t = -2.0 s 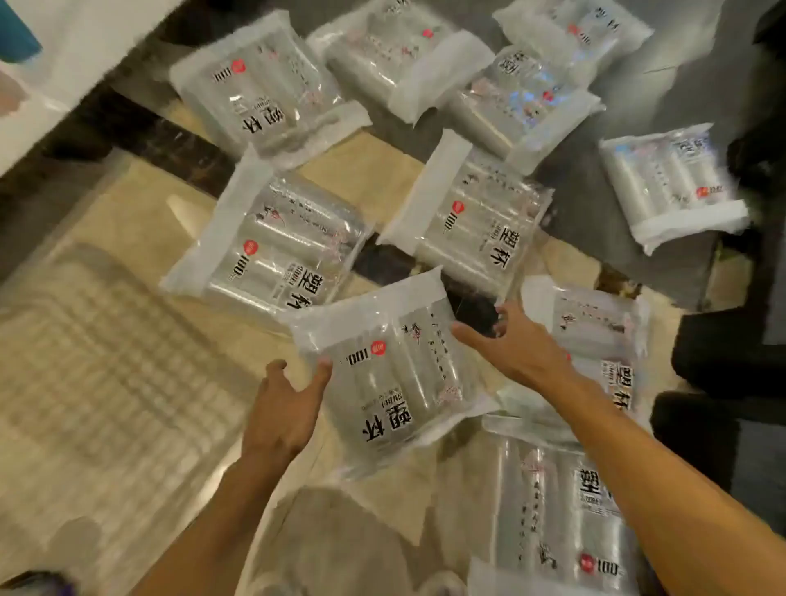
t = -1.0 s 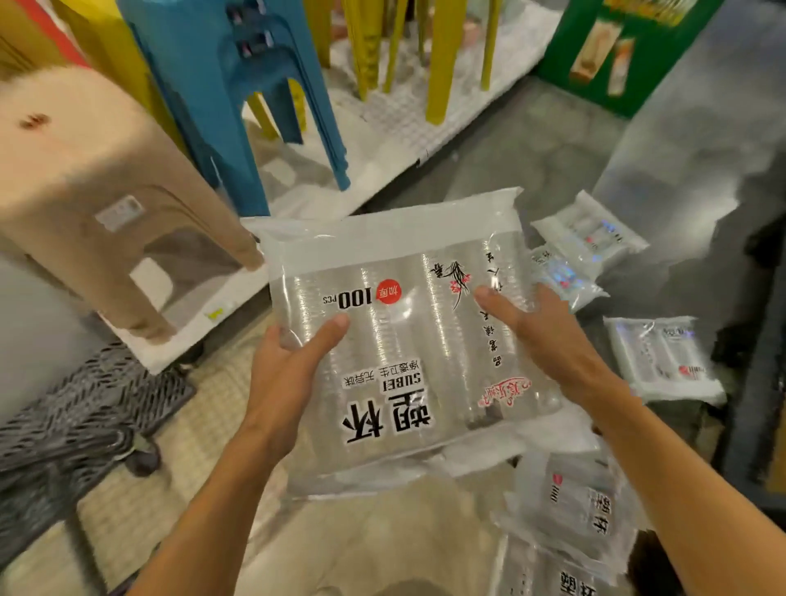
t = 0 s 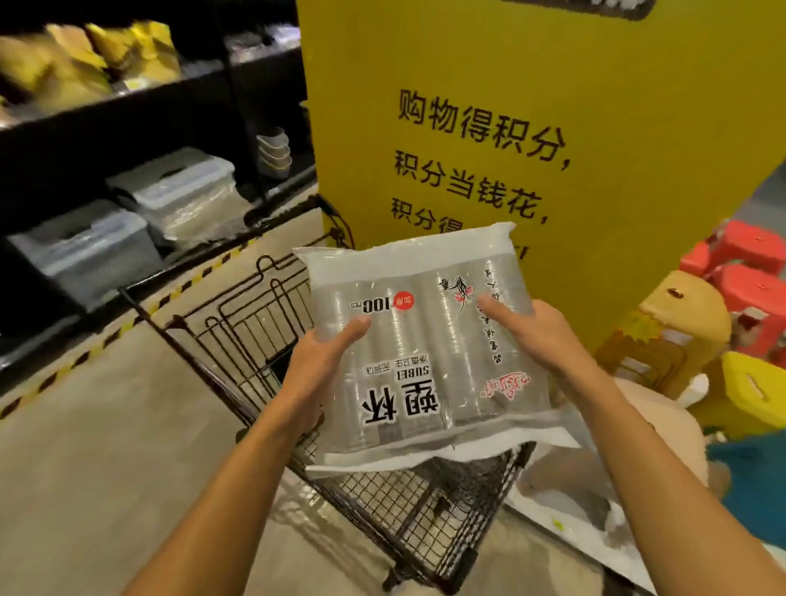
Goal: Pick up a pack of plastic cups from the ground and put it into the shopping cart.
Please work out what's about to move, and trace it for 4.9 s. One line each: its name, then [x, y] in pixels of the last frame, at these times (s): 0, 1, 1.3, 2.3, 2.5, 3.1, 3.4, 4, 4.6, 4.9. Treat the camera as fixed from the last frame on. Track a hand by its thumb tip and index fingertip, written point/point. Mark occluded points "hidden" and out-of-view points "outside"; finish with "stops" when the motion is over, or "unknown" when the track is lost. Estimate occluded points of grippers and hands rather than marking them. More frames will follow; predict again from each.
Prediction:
pack of clear plastic cups: [426, 350] [364, 412] [368, 417] [413, 409] stops
left hand: [373, 316]/[365, 313] [340, 402]/[314, 439] [343, 414]/[321, 437] [575, 258]/[535, 244] outside/[723, 337] unknown
right hand: [475, 297]/[483, 316] [368, 376]/[389, 374] [380, 379]/[394, 380] [723, 321]/[763, 318] outside unknown

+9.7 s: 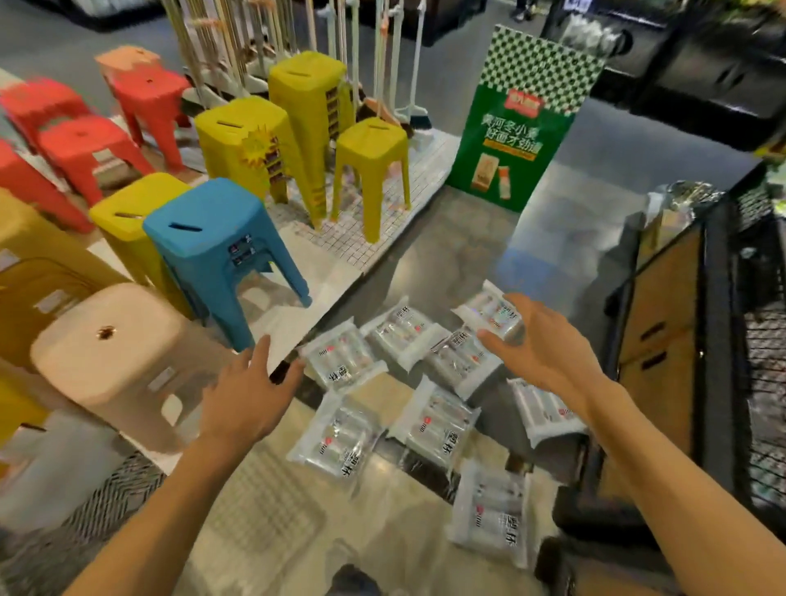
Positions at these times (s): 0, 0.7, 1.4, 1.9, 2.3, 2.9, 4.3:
pack of clear plastic cups: [338, 440] [338, 440] [336, 442] [274, 398] outside hidden outside
left hand: [302, 355]/[265, 330] [316, 449]/[299, 455] [317, 456]/[318, 467] [234, 415]/[234, 427] outside unknown
right hand: [475, 329]/[503, 293] [355, 389]/[363, 367] [339, 413]/[346, 404] [280, 359]/[296, 356] outside/[32, 310] unknown

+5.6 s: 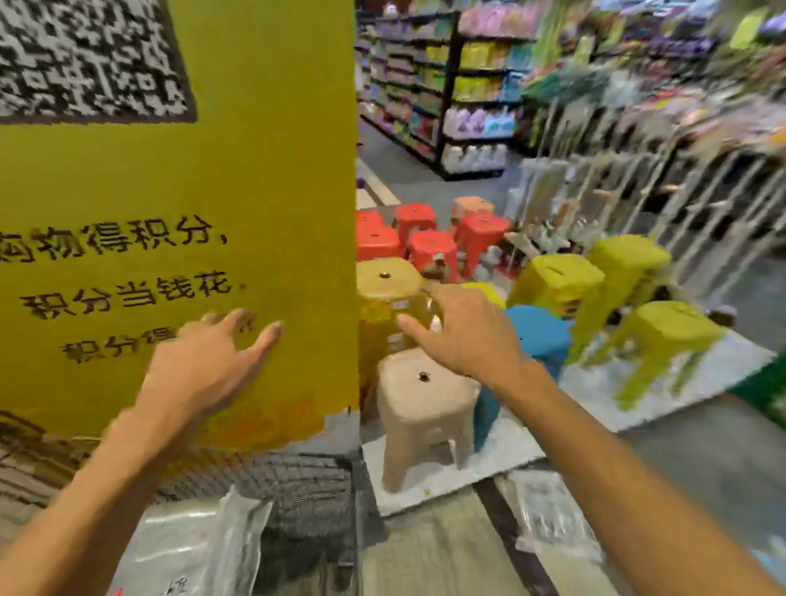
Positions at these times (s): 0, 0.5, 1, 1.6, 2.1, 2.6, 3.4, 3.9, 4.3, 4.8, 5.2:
pack of clear plastic cups: hidden outside outside outside outside outside outside [681, 319] [377, 413] [117, 509] [111, 541]
left hand: [287, 322]/[254, 313] outside/[709, 432] outside outside outside outside outside [689, 274]/[575, 293] [333, 414]/[233, 467] outside [36, 578]/outside
right hand: [394, 314]/[415, 291] outside outside outside outside outside outside [738, 284]/[724, 288] [406, 353]/[399, 332] [106, 435]/[153, 401] [84, 488]/[114, 453]

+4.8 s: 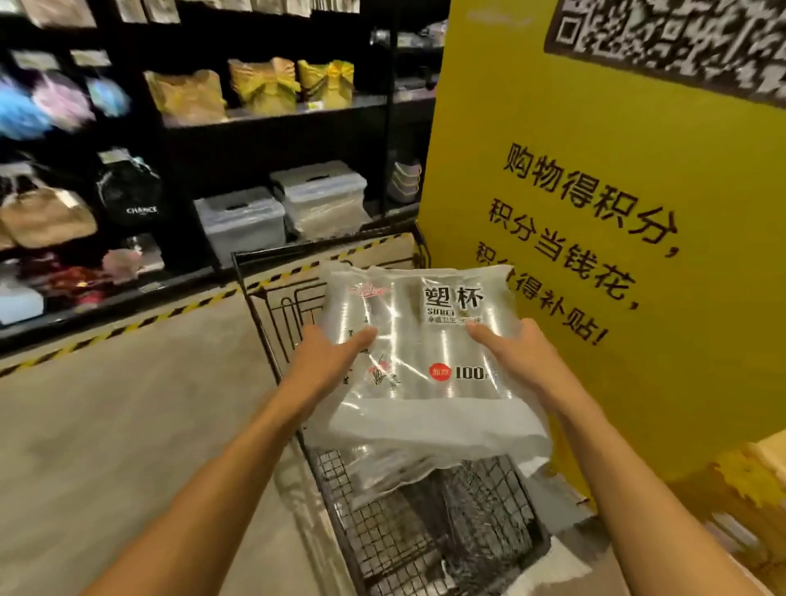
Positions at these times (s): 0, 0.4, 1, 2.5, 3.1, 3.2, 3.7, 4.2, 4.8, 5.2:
pack of clear plastic cups: [424, 362] [398, 379] [384, 409] hidden hidden hidden hidden hidden hidden hidden
left hand: [377, 325]/[341, 329] [373, 345]/[358, 349] [366, 372]/[335, 388] unknown
right hand: [465, 320]/[498, 327] [421, 329]/[445, 328] [400, 361]/[419, 363] unknown

